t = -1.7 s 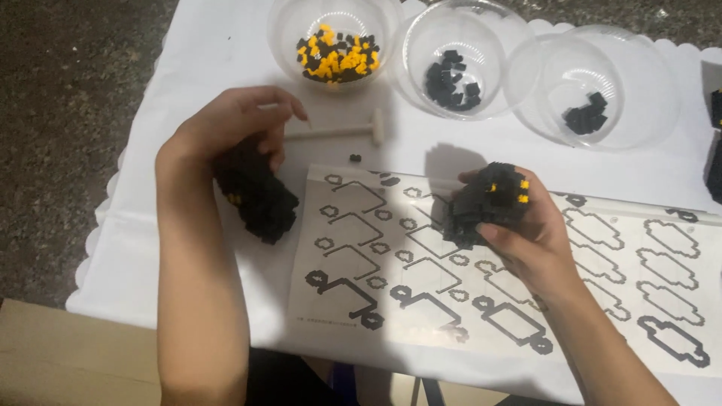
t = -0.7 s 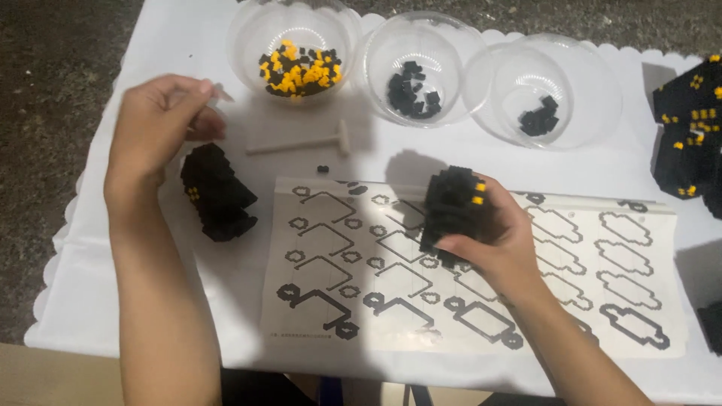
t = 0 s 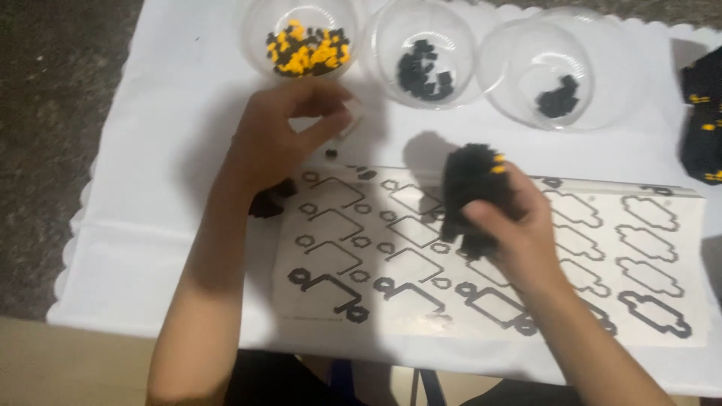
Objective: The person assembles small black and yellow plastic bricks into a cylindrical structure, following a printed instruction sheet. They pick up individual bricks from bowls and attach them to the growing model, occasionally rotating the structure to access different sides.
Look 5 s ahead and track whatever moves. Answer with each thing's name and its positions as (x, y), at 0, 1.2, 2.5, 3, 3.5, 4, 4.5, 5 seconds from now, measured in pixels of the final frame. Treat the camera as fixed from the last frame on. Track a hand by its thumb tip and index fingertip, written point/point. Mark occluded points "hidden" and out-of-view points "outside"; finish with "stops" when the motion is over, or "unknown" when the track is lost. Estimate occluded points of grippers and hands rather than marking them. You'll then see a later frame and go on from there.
hollow black brick model with yellow studs on its rim: (475, 198) (483, 193) (468, 197) (443, 207) (445, 206) (446, 196) (454, 208) (446, 210)
small white plastic mallet: (338, 122) (321, 111) stops
left hand: (347, 120)/(350, 100) (260, 90)/(268, 88) (408, 168)/(399, 148) (417, 217)/(425, 168) (416, 218)/(432, 161) (414, 199)/(429, 146) (445, 206)/(443, 148) (421, 188)/(421, 153)
right hand: (465, 208)/(475, 162) (505, 194)/(471, 150) (475, 220)/(463, 158) (449, 235)/(447, 172) (438, 241)/(446, 175) (447, 212)/(452, 168) (492, 185)/(439, 173) (483, 200)/(430, 176)

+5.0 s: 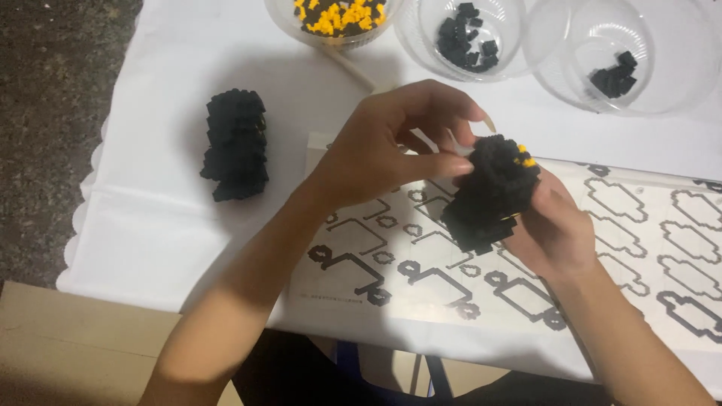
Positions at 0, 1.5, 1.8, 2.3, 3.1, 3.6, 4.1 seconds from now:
hollow black brick model with yellow studs on its rim: (492, 193) (502, 185) (504, 183) (509, 183) (505, 186) stops
left hand: (467, 166)/(474, 126) (481, 177)/(487, 137) (481, 176)/(487, 137) (486, 173)/(493, 142) (478, 176)/(483, 163) (475, 179)/(478, 167) (474, 180)/(477, 165)
right hand: (537, 184)/(471, 155) (542, 189)/(486, 131) (542, 200)/(498, 131) (542, 201)/(506, 129) (518, 218)/(510, 144) stops

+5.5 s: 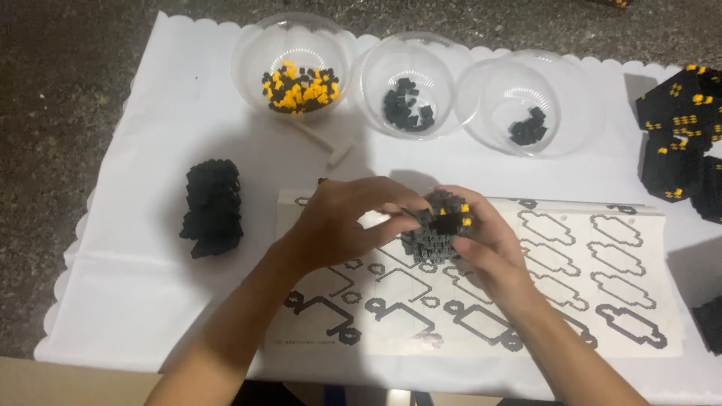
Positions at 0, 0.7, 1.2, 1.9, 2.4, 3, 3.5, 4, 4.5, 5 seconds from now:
hollow black brick model with yellow studs on its rim: (438, 227) (463, 243) (461, 241) (467, 240) (462, 232) (463, 230) (460, 232) stops
left hand: (414, 227)/(417, 209) (435, 246)/(449, 235) (284, 47)/(303, 55) (332, 70)/(349, 60) (424, 220)/(429, 207) (431, 234)/(421, 216) (429, 236)/(417, 215) stops
right hand: (450, 245)/(439, 189) (442, 260)/(443, 215) (442, 255)/(448, 212) (445, 262)/(462, 206) (438, 256)/(463, 200) (439, 252)/(465, 204) (435, 254)/(459, 207) (431, 255)/(455, 204) stops

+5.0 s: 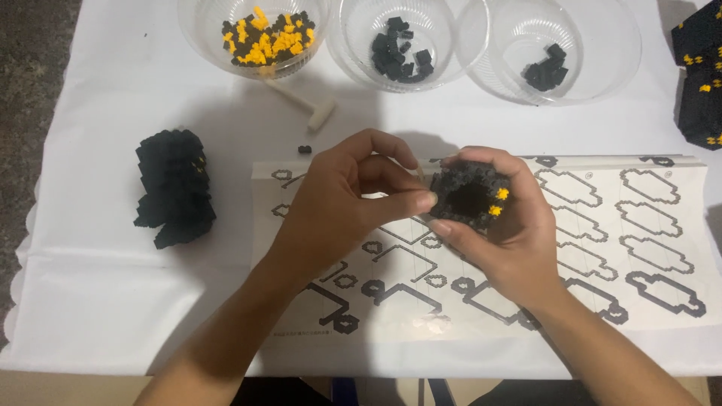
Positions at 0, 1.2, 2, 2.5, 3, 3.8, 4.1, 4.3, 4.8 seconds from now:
hollow black brick model with yellow studs on its rim: (467, 196) (473, 186) (476, 187) (501, 185) (512, 191) (514, 196) (513, 197) (516, 197) (522, 198)
small white plastic mallet: (299, 100) (299, 100) (313, 117) (387, 107) (478, 215) (507, 229) (488, 226) (489, 228) (494, 224)
left hand: (431, 204)/(415, 177) (435, 189)/(418, 172) (289, 126)/(314, 86) (378, 133)/(387, 134) (450, 246)/(470, 198) (465, 260)/(485, 209) (442, 256)/(468, 208) (445, 255)/(466, 206) (442, 252)/(473, 200)
right hand: (437, 223)/(463, 158) (443, 216)/(465, 152) (452, 206)/(472, 140) (457, 218)/(495, 150) (459, 214)/(504, 152) (456, 218)/(504, 155) (456, 220)/(508, 157) (460, 218)/(511, 156) (469, 222)/(508, 157)

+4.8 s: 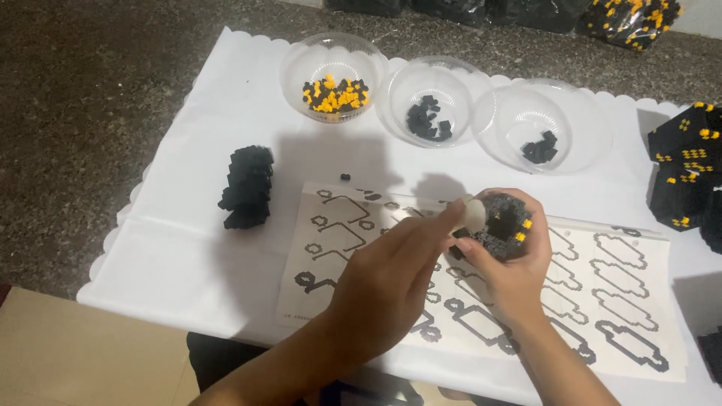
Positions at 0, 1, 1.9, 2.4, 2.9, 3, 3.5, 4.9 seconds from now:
hollow black brick model with yellow studs on its rim: (500, 226) (494, 243) (511, 262) (506, 262) (502, 255) (500, 252) (490, 242) (483, 249)
small white plastic mallet: (468, 220) (384, 176) (373, 179) stops
left hand: (437, 246)/(459, 207) (382, 182)/(397, 171) (504, 237)/(519, 218) (500, 246)/(502, 216) (489, 238)/(497, 220) (485, 233)/(493, 215) (467, 215)/(478, 196) (469, 208)/(480, 184)
right hand: (460, 237)/(494, 197) (513, 261)/(482, 196) (553, 248)/(482, 237) (546, 243)/(482, 230) (539, 239)/(476, 223) (536, 238)/(474, 221) (501, 243)/(469, 182) (514, 232)/(462, 218)

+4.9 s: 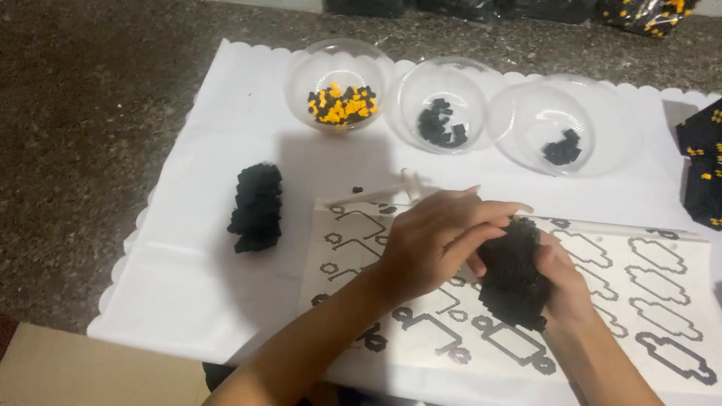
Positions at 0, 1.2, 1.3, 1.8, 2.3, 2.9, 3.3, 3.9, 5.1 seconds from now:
hollow black brick model with yellow studs on its rim: (513, 272) (516, 231) (519, 229) (514, 230) (510, 233) (510, 228) (510, 227) (500, 231) (505, 232)
tiny black brick: (358, 189) (358, 189) (358, 189) (358, 189) (358, 189) (358, 189) (385, 193) (439, 199) (456, 206)
left hand: (498, 230)/(510, 205) (483, 222)/(484, 193) (484, 224)/(487, 201) (479, 221)/(483, 193) (480, 224)/(477, 198) (386, 143)/(394, 140) (347, 192)/(361, 188) (433, 207)/(441, 182) (454, 221)/(460, 196)
right hand: (545, 250)/(484, 234) (475, 265)/(539, 179) (477, 264)/(538, 181) (474, 259)/(530, 200) (468, 262)/(519, 200) (482, 255)/(522, 194) (489, 244)/(525, 192) (478, 253)/(508, 197) (470, 257)/(519, 205)

